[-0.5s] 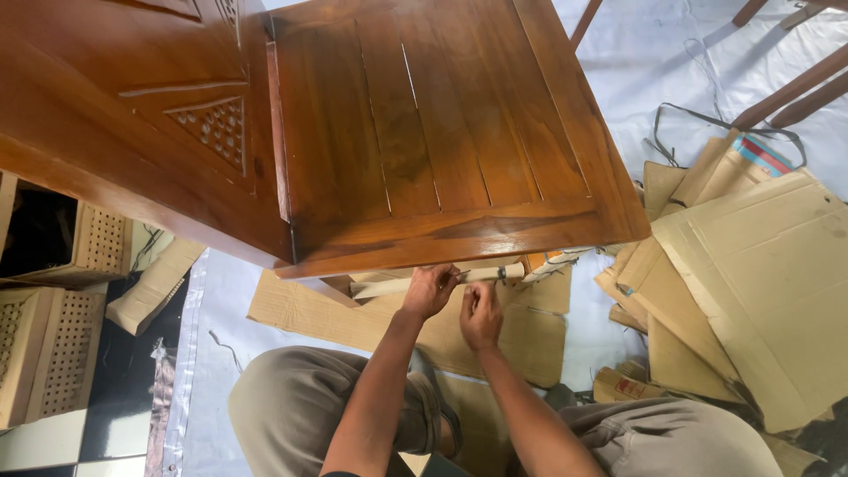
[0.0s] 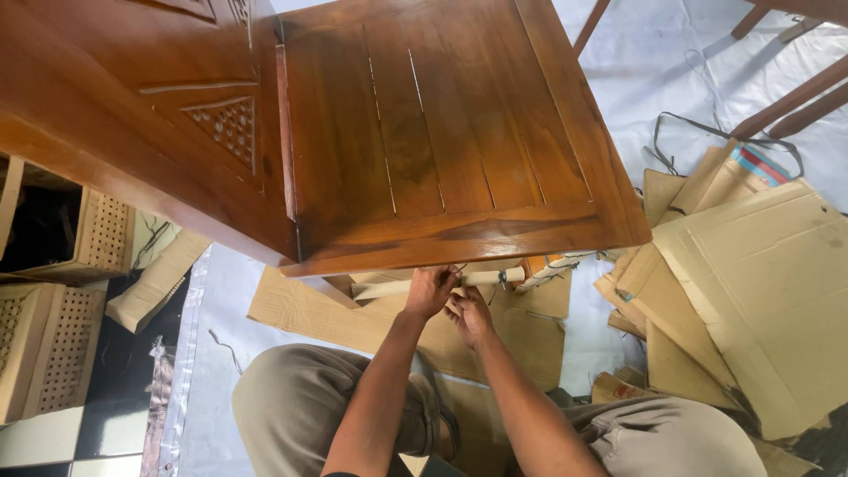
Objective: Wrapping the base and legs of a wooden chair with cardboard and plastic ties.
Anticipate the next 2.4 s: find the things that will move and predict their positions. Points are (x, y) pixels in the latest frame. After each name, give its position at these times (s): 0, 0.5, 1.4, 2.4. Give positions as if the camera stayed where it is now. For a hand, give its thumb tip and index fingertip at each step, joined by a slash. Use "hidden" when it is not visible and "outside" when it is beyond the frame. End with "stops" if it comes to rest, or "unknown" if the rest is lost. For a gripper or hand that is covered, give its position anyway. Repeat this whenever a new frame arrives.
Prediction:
right hand: (451, 296)/(455, 281) (455, 292)/(454, 294) (459, 291)/(456, 283) (461, 277)/(460, 277)

